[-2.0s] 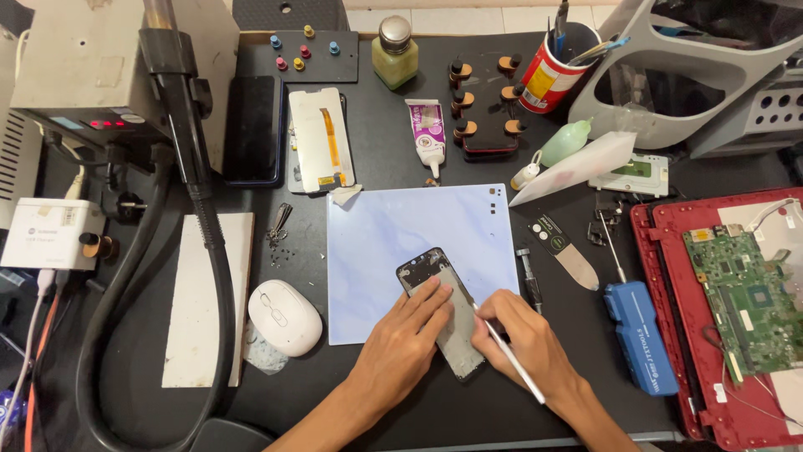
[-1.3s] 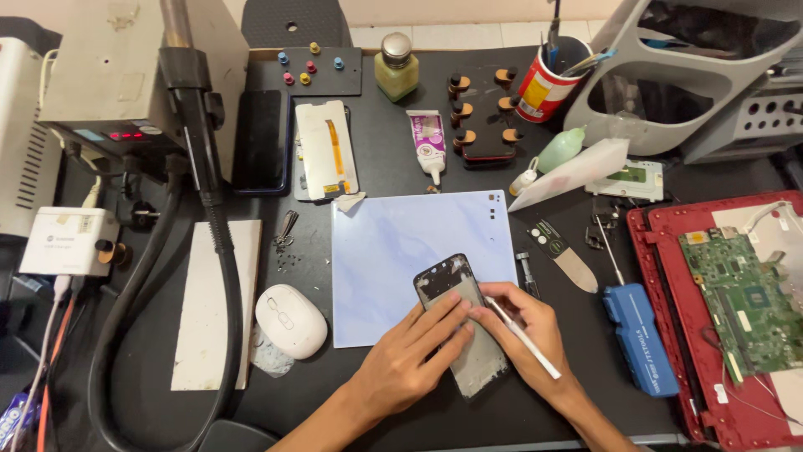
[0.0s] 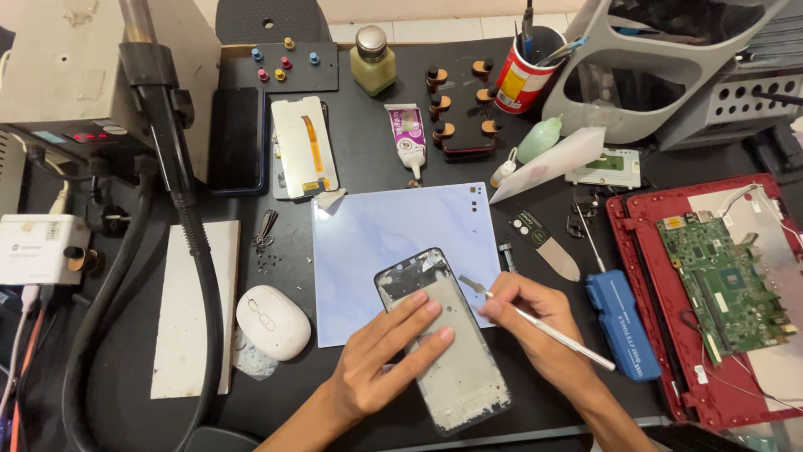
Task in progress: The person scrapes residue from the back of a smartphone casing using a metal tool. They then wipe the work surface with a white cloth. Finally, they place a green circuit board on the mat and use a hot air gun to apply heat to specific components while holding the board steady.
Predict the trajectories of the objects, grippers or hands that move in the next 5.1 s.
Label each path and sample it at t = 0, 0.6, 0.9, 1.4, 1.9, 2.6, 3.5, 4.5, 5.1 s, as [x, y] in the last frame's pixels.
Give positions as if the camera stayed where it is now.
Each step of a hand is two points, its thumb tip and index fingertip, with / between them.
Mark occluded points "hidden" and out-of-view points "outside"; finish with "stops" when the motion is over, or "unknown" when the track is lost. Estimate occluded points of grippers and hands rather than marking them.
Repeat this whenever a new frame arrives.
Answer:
black and grey smartphone casing: [443, 340] [444, 336] [430, 298] [430, 298] [429, 298] [427, 300] [395, 319] [331, 305] [322, 340]
silver metal scraper knife: [540, 325] [552, 324] [520, 346] [493, 339] [489, 335] [488, 320] [468, 296] [362, 262] [364, 299]
left hand: [433, 343]/[446, 328] [433, 341]/[448, 326] [412, 319]/[434, 288] [410, 321]/[433, 289] [411, 322]/[430, 289] [407, 322]/[431, 290] [376, 343]/[394, 312] [257, 263]/[273, 237] [224, 287]/[296, 258]
right hand: [489, 306]/[490, 319] [517, 293]/[503, 274] [479, 319]/[485, 311] [462, 312]/[471, 307] [458, 308]/[467, 305] [452, 299]/[465, 289] [437, 278]/[426, 272] [323, 258]/[332, 259] [323, 289]/[343, 288]

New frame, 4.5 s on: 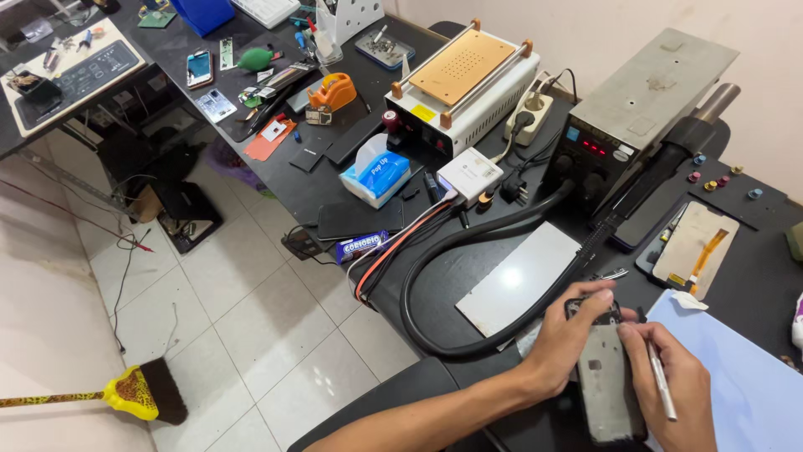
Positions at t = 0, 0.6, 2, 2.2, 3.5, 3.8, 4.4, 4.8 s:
black and grey smartphone casing: [605, 370] [589, 387] outside outside outside outside outside outside
silver metal scraper knife: [656, 368] [662, 397] outside outside outside outside outside outside
left hand: [603, 295]/[616, 288] [557, 287]/[620, 316] [590, 337]/[687, 388] [590, 343]/[688, 397] [634, 369]/[673, 430] [625, 357]/[671, 422] [634, 375]/[664, 419] [633, 372]/[669, 420]
right hand: [627, 334]/[625, 340] [633, 357]/[644, 372] [693, 440]/[679, 429] [695, 442]/[680, 433] outside/[675, 447] [681, 440]/[695, 437] outside/[684, 439] outside/[698, 441]

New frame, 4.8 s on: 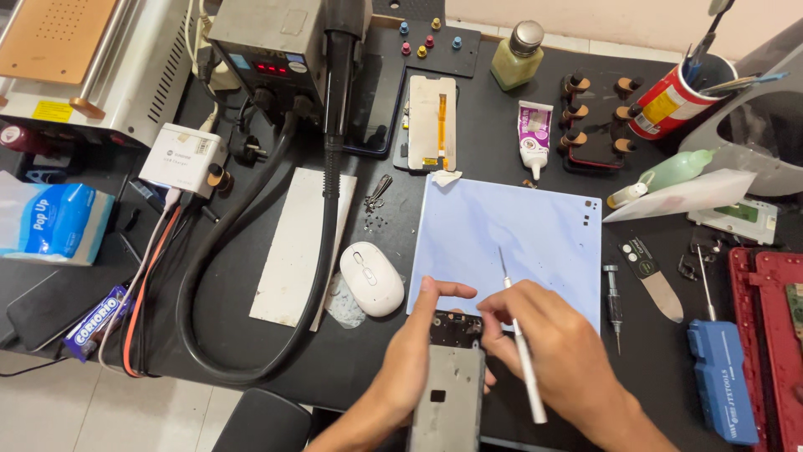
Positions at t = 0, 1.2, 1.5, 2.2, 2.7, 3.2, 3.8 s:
black and grey smartphone casing: [450, 385] [513, 389] [512, 387] [508, 392] [502, 392] [507, 411] [503, 314]
silver metal scraper knife: [522, 342] [591, 360] [584, 350] [655, 336] [659, 348] [604, 356] [586, 335]
left hand: [424, 282]/[474, 296] [500, 269]/[555, 299] [505, 268]/[556, 297] [500, 250]/[607, 312] [494, 251]/[603, 317] [536, 283]/[591, 356] [453, 233]/[493, 236]
right hand: [489, 326]/[492, 309] [564, 349]/[573, 327] [563, 340]/[573, 325] [609, 304]/[620, 310] [610, 309]/[609, 313] [544, 343]/[543, 341] [525, 334]/[560, 314]

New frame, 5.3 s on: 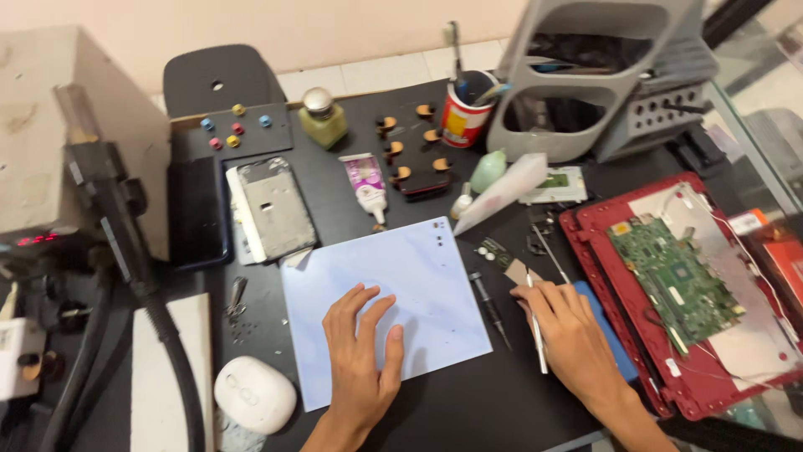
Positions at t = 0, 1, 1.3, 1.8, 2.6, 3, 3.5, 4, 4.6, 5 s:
silver metal scraper knife: [536, 321] [553, 324] stops
translucent white pouch: [504, 192] [552, 193] [445, 261] [394, 324] [353, 304] [325, 295] [303, 304] [311, 310] [307, 314] [301, 311]
black and silver precision screwdriver: [491, 308] [512, 306] [529, 292] [518, 241] [528, 239] stops
left hand: [397, 326]/[389, 301] [492, 226]/[524, 179] [396, 274]/[412, 230] [400, 349]/[370, 286] [368, 326]/[328, 277] [350, 305]/[307, 273] [330, 313]/[280, 283] [336, 318]/[285, 287] [333, 322]/[281, 288] [329, 323]/[281, 291]
right hand: [526, 314]/[520, 291] [493, 322]/[503, 293] [509, 295]/[517, 274] [507, 286]/[476, 247] [508, 298]/[474, 261] [375, 370]/[364, 314] [411, 331]/[419, 277] [348, 363]/[342, 311] [419, 335]/[430, 276] [349, 284]/[367, 234]

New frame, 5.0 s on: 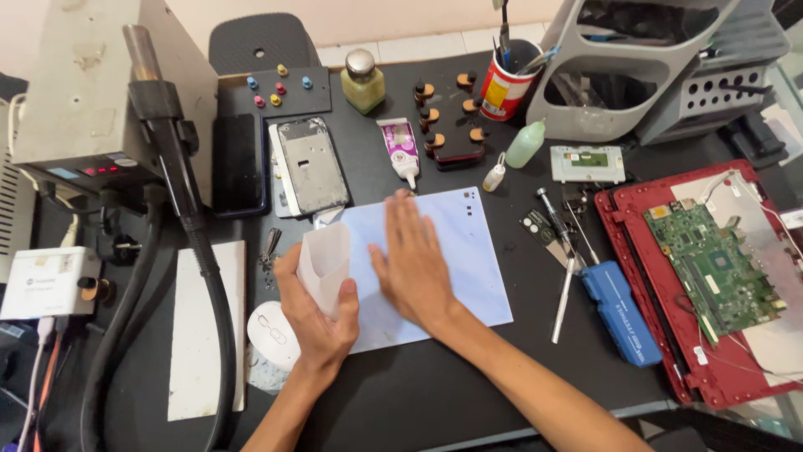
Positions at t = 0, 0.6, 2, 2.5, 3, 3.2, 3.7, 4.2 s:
translucent white pouch: [325, 265] [396, 276] [422, 287] [423, 286] [424, 286] [424, 286] [423, 289] [429, 292]
left hand: [350, 279]/[308, 246] [416, 295]/[372, 243] [427, 314]/[404, 254] [430, 310]/[405, 255] [431, 309]/[405, 255] [431, 309]/[406, 254] [432, 313]/[408, 258] [433, 316]/[413, 258]
right hand: [371, 250]/[392, 203] [438, 315]/[446, 262] [517, 289]/[521, 241] [524, 293]/[504, 254] [532, 303]/[508, 267] [542, 286]/[525, 245] [523, 275]/[510, 231] [525, 293]/[506, 269]

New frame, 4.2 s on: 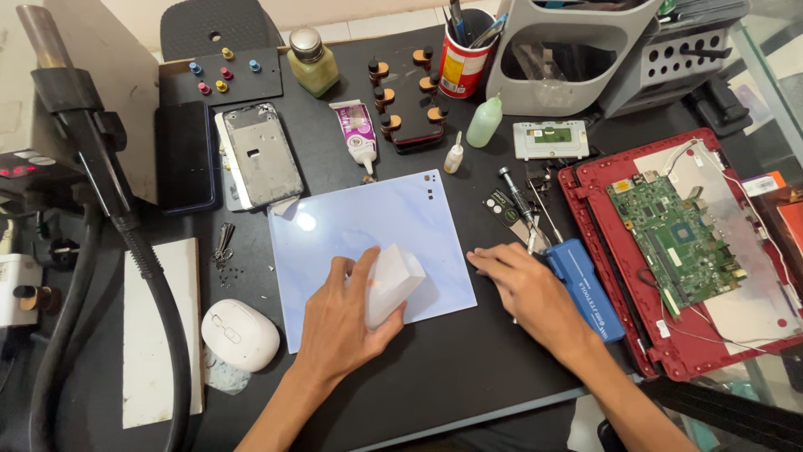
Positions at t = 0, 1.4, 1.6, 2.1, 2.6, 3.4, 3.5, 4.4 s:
translucent white pouch: [393, 284] [415, 289] [414, 290] [417, 282] [414, 283] [418, 286] stops
left hand: [398, 308]/[374, 249] [418, 313]/[392, 251] [419, 313]/[393, 251] [416, 307]/[391, 248] [415, 307]/[391, 247] [416, 309]/[395, 249] stops
right hand: [492, 279]/[473, 256] [443, 269]/[446, 257] [433, 276]/[450, 257] [485, 284]/[471, 235] [489, 310]/[474, 261] [495, 291]/[477, 246] [494, 306]/[476, 263] [488, 293]/[478, 273]

